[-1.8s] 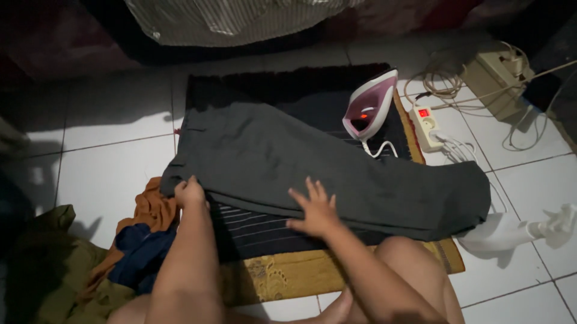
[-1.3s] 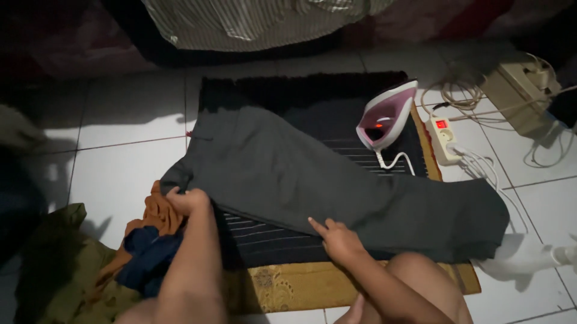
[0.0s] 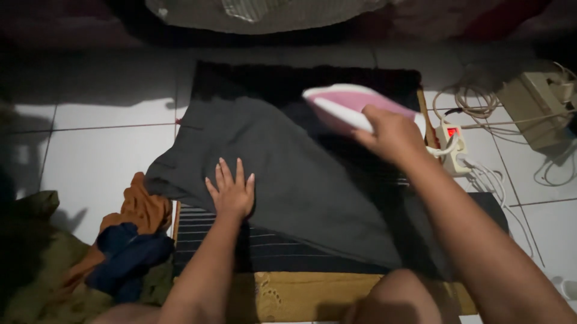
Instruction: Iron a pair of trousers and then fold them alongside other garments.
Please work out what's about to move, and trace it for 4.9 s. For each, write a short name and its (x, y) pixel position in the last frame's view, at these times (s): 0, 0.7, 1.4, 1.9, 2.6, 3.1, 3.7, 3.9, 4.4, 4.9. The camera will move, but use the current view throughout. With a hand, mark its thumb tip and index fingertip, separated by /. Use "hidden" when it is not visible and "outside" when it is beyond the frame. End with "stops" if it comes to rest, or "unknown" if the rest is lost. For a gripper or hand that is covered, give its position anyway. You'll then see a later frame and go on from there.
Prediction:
pink and white iron: (362, 112) (297, 143) (338, 186) (289, 129) (314, 155) (236, 138) (242, 141) (262, 156) (251, 113) (280, 151)
left hand: (252, 176)/(236, 159) (239, 177)/(222, 159) (236, 177)/(219, 160) (236, 177)/(219, 160) (231, 177)/(215, 160) (218, 183)/(190, 169) (220, 182)/(187, 169) (220, 184)/(186, 170) (219, 183)/(187, 169) (216, 182)/(184, 169)
right hand: (356, 131)/(367, 117) (283, 128)/(305, 125) (329, 177)/(352, 174) (281, 112)/(302, 110) (307, 143)/(331, 142) (226, 133)/(246, 123) (230, 132)/(252, 129) (253, 150)/(276, 142) (240, 99)/(262, 92) (277, 148)/(300, 140)

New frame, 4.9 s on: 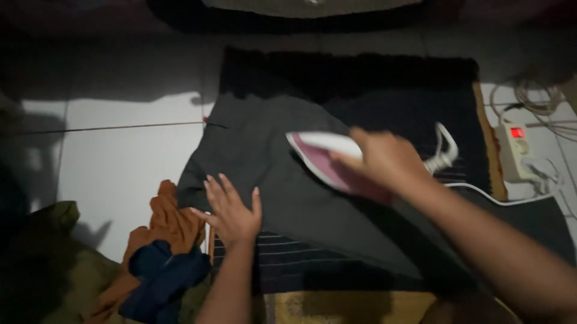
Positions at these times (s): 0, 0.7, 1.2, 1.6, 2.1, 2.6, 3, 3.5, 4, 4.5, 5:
dark grey trousers: (347, 207) (347, 207) (347, 207) (347, 207) (347, 207) (333, 173) (331, 189) (327, 186) (341, 205) (323, 215) (323, 215)
pink and white iron: (343, 165) (352, 153) (392, 211) (354, 162) (345, 178) (285, 212) (325, 226) (294, 220) (385, 239) (421, 209) (374, 227)
left hand: (254, 189)/(219, 175) (249, 192)/(213, 181) (249, 192)/(213, 180) (248, 193)/(211, 181) (225, 200)/(190, 186) (185, 183)/(177, 185) (184, 182)/(176, 182) (185, 182)/(177, 181) (178, 188)/(171, 187) (143, 186)/(119, 178) (276, 180)/(268, 159)
right hand: (334, 159)/(355, 147) (337, 134)/(361, 130) (377, 197)/(400, 192) (342, 147)/(366, 141) (337, 176)/(356, 158) (267, 221)/(285, 198) (316, 238)/(331, 218) (278, 222)/(297, 200) (376, 238)/(397, 223) (415, 196)/(436, 192) (360, 219)/(382, 213)

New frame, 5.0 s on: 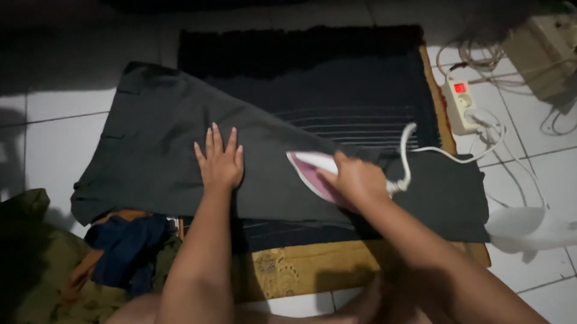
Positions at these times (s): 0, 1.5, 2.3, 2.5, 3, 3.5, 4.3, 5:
pink and white iron: (330, 178) (341, 180) (322, 203) (366, 192) (343, 152) (339, 145) (420, 53) (430, 60)
left hand: (240, 147)/(232, 128) (228, 147)/(217, 126) (228, 150)/(223, 129) (227, 152)/(221, 130) (223, 153)/(215, 130) (347, 138)/(346, 136) (417, 127)/(409, 105) (307, 216)/(313, 182)
right hand: (315, 171)/(337, 165) (332, 190)/(340, 169) (307, 214)/(322, 196) (355, 201)/(371, 182) (328, 145)/(352, 137) (333, 132)/(347, 120) (403, 74)/(426, 54) (351, 214)/(346, 189)

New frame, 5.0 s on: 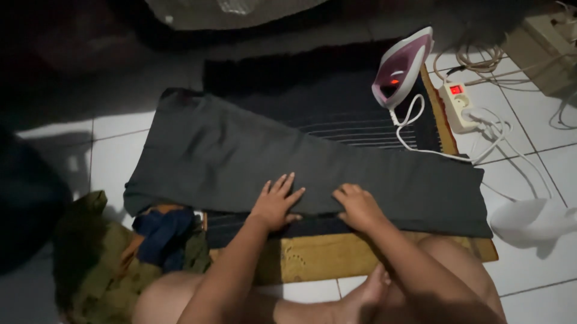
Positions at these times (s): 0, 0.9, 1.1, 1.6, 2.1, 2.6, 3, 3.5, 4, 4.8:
dark grey trousers: (298, 171) (299, 171) (320, 183) (291, 184) (295, 185) (314, 177) (309, 158) (297, 183) (297, 183) (291, 165)
left hand: (298, 221)/(303, 189) (176, 168)/(181, 150) (165, 131)/(168, 125) (222, 183)/(227, 158) (184, 201)/(176, 220) (228, 159)/(213, 177) (153, 146)/(155, 142) (154, 214)/(122, 231) (236, 147)/(242, 116) (236, 128)/(223, 101)
right hand: (340, 219)/(335, 194) (412, 167)/(420, 147) (432, 157)/(440, 156) (405, 167)/(417, 152) (414, 166)/(420, 165) (408, 159)/(403, 153) (425, 132)/(433, 127) (425, 176)/(434, 150) (350, 158)/(355, 138) (359, 151)/(367, 137)

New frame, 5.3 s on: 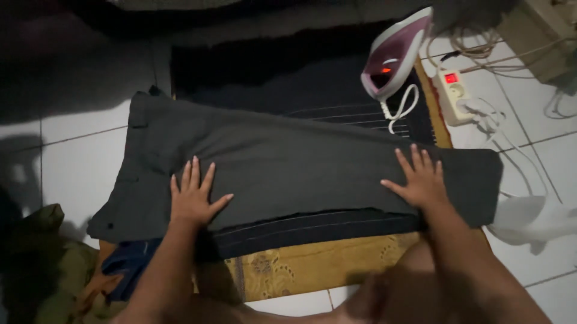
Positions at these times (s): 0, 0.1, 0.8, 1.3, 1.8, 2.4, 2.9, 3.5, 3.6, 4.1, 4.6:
white translucent spray bottle: (534, 222) (534, 222) (534, 222) (550, 184) (360, 242) (399, 260) (569, 239) outside outside outside outside
left hand: (230, 192)/(211, 160) (231, 193)/(212, 160) (562, 235)/(538, 177) outside (388, 245)/(334, 207) (444, 257)/(416, 239) outside outside outside outside (460, 125)/(422, 100)
right hand: (379, 180)/(395, 145) (385, 180)/(404, 149) (548, 220)/outside (559, 178)/outside (346, 234)/(344, 211) (393, 210)/(392, 216) outside/(545, 184) outside outside outside (424, 111)/(454, 96)

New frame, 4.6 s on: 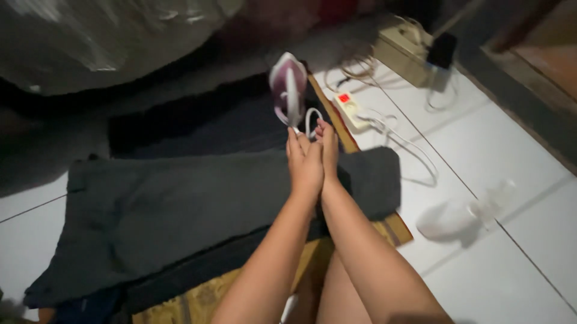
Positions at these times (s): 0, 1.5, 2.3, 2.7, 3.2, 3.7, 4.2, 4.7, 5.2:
pink and white iron: (288, 90) (231, 193) (276, 207) (189, 238) (265, 216) (244, 200) (271, 187) (278, 185) (209, 185)
left hand: (316, 141)/(289, 128) (167, 224)/(144, 215) (156, 232)/(138, 218) (129, 244)/(128, 226) (130, 241)/(127, 224) (204, 233)/(175, 222) (209, 240)/(183, 224) (207, 240)/(180, 224) (209, 240)/(179, 227)
right hand: (300, 136)/(321, 120) (221, 184)/(239, 175) (275, 220)/(284, 203) (181, 259)/(191, 238) (265, 227)/(277, 209) (234, 202)/(249, 188) (259, 179)/(279, 169) (272, 184)/(288, 171) (197, 182)/(213, 167)

